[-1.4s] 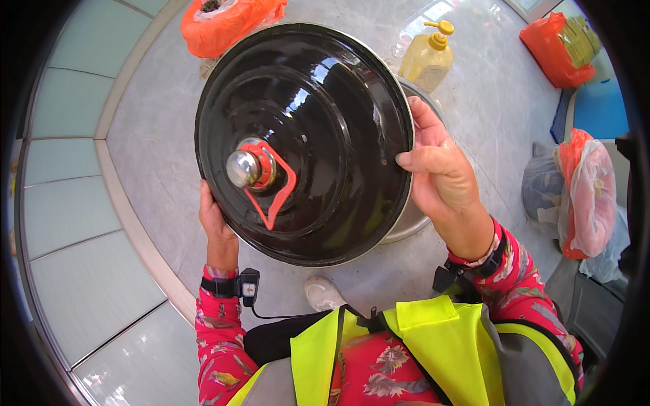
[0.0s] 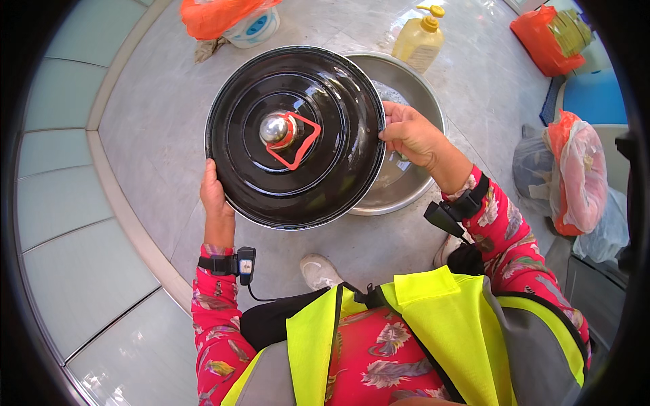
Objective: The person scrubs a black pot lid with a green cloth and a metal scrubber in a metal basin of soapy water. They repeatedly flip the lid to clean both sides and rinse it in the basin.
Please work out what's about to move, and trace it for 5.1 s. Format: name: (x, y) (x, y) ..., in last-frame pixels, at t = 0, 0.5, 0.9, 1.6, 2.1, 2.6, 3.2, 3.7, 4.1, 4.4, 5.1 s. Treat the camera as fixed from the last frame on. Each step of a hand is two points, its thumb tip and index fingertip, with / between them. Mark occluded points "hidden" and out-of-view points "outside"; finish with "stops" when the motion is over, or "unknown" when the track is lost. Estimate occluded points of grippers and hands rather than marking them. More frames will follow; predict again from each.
black pot lid with red handle: (295, 138) (295, 138) (287, 136) (282, 140) (291, 122) (304, 126) (315, 147) (322, 164) (327, 168) (328, 174) (334, 174)
left hand: (207, 158)/(222, 149) (209, 159)/(224, 151) (204, 165)/(218, 153) (207, 166)/(220, 156) (203, 161)/(221, 156) (217, 156)/(234, 152) (228, 157)/(246, 160) (248, 149)/(261, 162) (259, 146)/(273, 157) stops
right hand: (375, 131)/(362, 113) (373, 132)/(359, 114) (374, 139)/(357, 122) (369, 157)/(342, 126) (386, 95)/(368, 104) (396, 97)/(380, 106) (386, 90)/(386, 108) (331, 81)/(349, 90) (319, 93)/(325, 96) (320, 104)/(328, 106) (320, 97)/(332, 97)

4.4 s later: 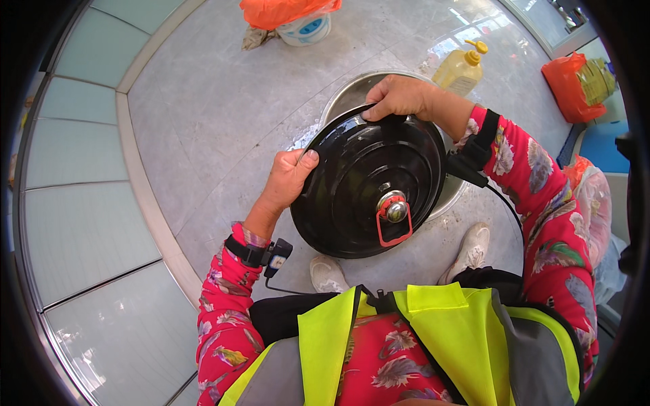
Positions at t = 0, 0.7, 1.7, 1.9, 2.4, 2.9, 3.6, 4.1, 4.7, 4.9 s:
black pot lid with red handle: (369, 182) (374, 182) (328, 144) (338, 149) (344, 143) (349, 159) (338, 151) (348, 155) stops
green cloth with yellow-silver scrubber: hidden hidden (399, 171) (303, 159) (392, 97) (291, 151) (414, 155) hidden hidden hidden
left hand: (315, 151)/(323, 165) (312, 149)/(321, 162) (275, 140)/(287, 147) (295, 143)/(304, 152) (294, 144)/(301, 161) (282, 140)/(299, 146) (267, 144)/(284, 141) (261, 152)/(279, 148) (258, 159)/(275, 154) (265, 163)/(283, 161)
right hand: (366, 118)/(372, 121) (366, 112)/(375, 116) (413, 175)/(402, 152) (323, 165)/(309, 144) (407, 88)/(407, 74) (303, 158)/(296, 138) (417, 164)/(417, 147) (428, 151)/(434, 142) (414, 155)/(404, 151) (417, 139)/(404, 142)

